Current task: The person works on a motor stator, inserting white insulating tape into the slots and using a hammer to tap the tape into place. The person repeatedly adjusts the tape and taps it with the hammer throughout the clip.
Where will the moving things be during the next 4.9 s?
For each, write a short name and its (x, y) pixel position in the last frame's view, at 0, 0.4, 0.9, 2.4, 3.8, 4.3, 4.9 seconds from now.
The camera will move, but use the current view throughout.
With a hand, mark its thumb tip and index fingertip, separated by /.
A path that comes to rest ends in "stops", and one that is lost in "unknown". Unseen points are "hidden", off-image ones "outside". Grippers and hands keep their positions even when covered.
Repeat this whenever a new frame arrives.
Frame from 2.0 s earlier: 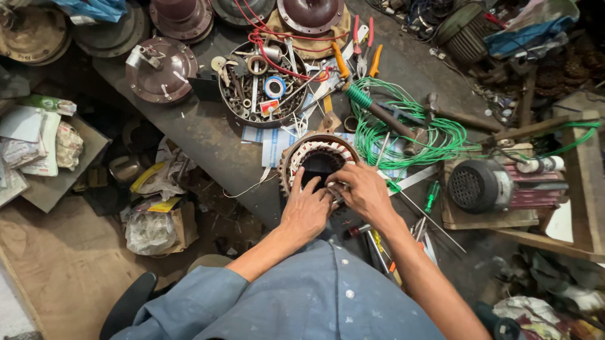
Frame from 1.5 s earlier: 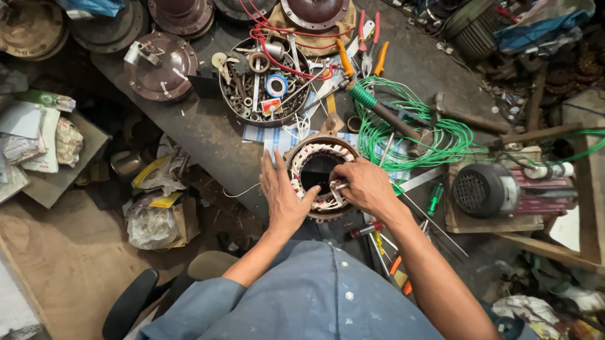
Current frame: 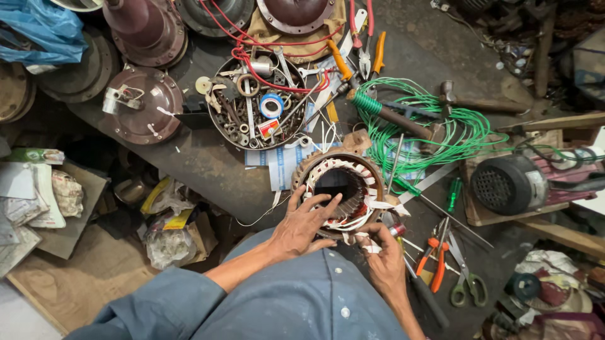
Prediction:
white insulating tape strip: (365, 242) (365, 242) (354, 228) (341, 227) (342, 225) (345, 222) (340, 220)
left hand: (334, 248)/(338, 194) (334, 246)/(335, 189) (335, 242)/(334, 185) stops
right hand: (361, 236)/(359, 232) (360, 237)/(358, 232) (354, 233)/(351, 219) (347, 221)/(343, 216) (341, 213)/(349, 209) (344, 209)/(356, 208) (347, 219)/(349, 222)

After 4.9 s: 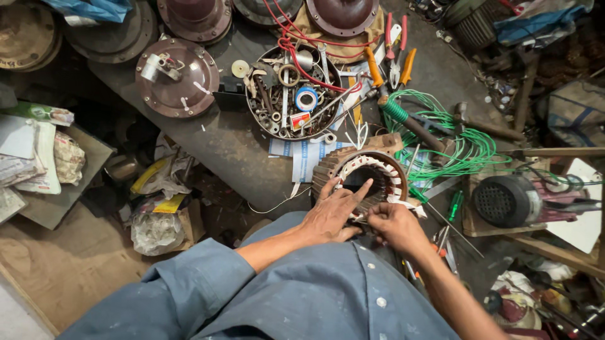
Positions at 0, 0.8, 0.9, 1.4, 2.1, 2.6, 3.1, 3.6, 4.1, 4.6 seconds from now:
left hand: (357, 233)/(367, 180) (355, 221)/(364, 179) (354, 217)/(362, 176) (354, 209)/(359, 170) (353, 210)/(358, 167) (352, 208)/(360, 166) (355, 210)/(362, 166) (352, 209)/(360, 167) (351, 231)/(367, 193) (343, 238)/(361, 191)
right hand: (368, 218)/(367, 221) (368, 217)/(364, 210) (369, 212)/(364, 205) (378, 219)/(358, 211) (364, 213)/(365, 203) (364, 206)/(367, 199) (365, 209)/(365, 191) (362, 207)/(362, 192) (352, 209)/(355, 199) (354, 202)/(353, 195)

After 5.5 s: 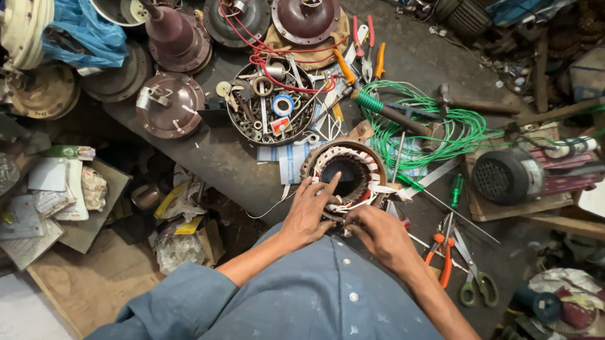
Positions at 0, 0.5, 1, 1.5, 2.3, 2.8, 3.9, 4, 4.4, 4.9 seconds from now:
red-headed mallet: (422, 271) (422, 271) (422, 271) (422, 271) (422, 271) (422, 271) (432, 256) (449, 241) (394, 206) (389, 207)
white insulating tape strip: (340, 215) (349, 230) (349, 230) (348, 227) (350, 228) (346, 225) stops
left hand: (334, 225)/(335, 172) (334, 228)/(335, 175) (334, 229)/(335, 178) (333, 230)/(335, 177) (334, 228)/(334, 175) (332, 231)/(334, 180) (357, 248)/(358, 245) (361, 253)/(354, 252) (367, 258)/(359, 258) (367, 261)/(359, 260)
right hand: (350, 229)/(350, 220) (368, 255)/(367, 249) (349, 243)/(364, 230) (352, 236)/(358, 233) (357, 232)/(354, 235) (352, 232)/(349, 239) (428, 257)/(431, 248) (443, 237)/(448, 226) (404, 215)/(383, 185) (399, 213)/(370, 185)

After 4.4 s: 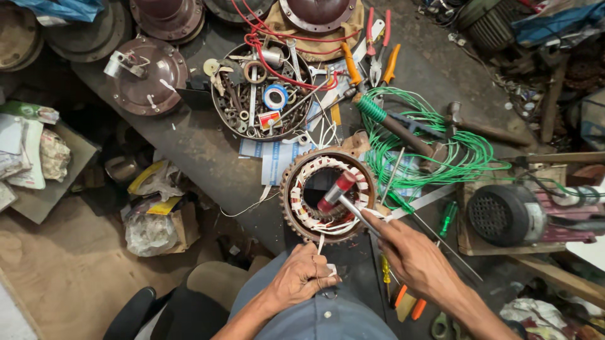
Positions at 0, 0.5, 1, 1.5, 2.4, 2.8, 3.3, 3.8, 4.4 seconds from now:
red-headed mallet: (375, 229) (370, 227) (379, 206) (375, 205) (373, 224) (377, 207) (373, 218) (366, 248) (358, 265)
right hand: (384, 246)/(367, 209) (379, 242)/(353, 207) (385, 222)/(366, 183) (381, 226)/(363, 189) (382, 235)/(353, 200) (386, 227)/(368, 191) (375, 239)/(360, 206) (372, 264)/(356, 225) (373, 274)/(335, 246)

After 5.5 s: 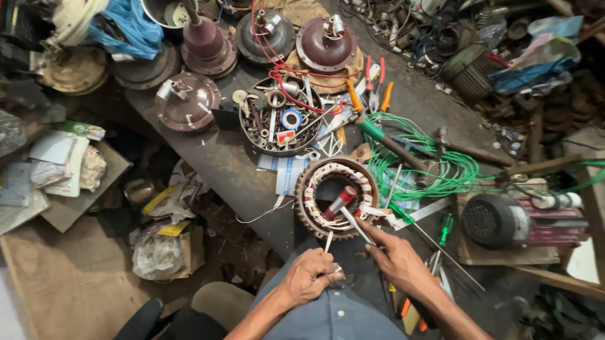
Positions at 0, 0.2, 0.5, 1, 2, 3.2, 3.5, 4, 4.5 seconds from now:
red-headed mallet: (370, 242) (372, 237) (378, 235) (402, 296) (387, 317) stops
white insulating tape strip: (329, 242) (329, 242) (328, 242) (339, 226) (358, 210) (348, 217) (350, 219) (358, 224) (373, 231)
left hand: (341, 278)/(335, 277) (342, 279)/(333, 280) (341, 278)/(334, 279) (351, 255)/(340, 254) (348, 217)/(362, 194) (339, 229)/(355, 192) (336, 230)/(357, 195) (334, 234)/(358, 203) (336, 236)/(360, 210)
right hand: (369, 248)/(361, 216) (370, 246)/(363, 213) (378, 244)/(374, 211) (401, 296)/(405, 273) (347, 224)/(362, 201) (349, 227)/(355, 216) (351, 230)/(363, 216) (366, 239)/(374, 219) (387, 244)/(392, 231)

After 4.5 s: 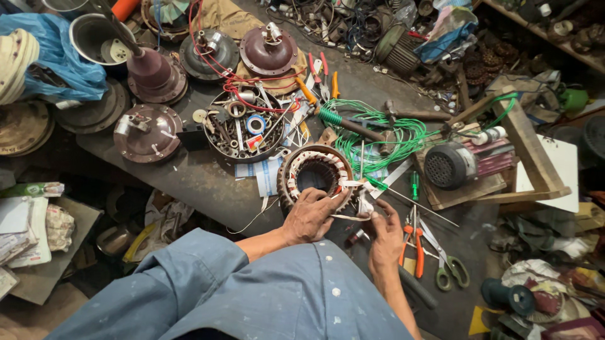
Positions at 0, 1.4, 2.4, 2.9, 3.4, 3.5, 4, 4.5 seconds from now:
white insulating tape strip: (360, 207) (338, 195) (335, 193) (333, 191) (333, 190) (332, 190) (333, 189) (331, 185)
left hand: (330, 220)/(345, 189) (328, 215)/(325, 177) (329, 212)/(322, 177) (327, 207)/(318, 172) (326, 210)/(316, 173) (326, 210)/(315, 173) (331, 209)/(321, 174) (325, 204)/(320, 169)
right hand: (375, 214)/(376, 201) (340, 206)/(356, 166) (335, 207)/(348, 164) (336, 202)/(347, 160) (335, 206)/(346, 163) (337, 207)/(347, 164) (335, 203)/(347, 162) (332, 201)/(345, 158)

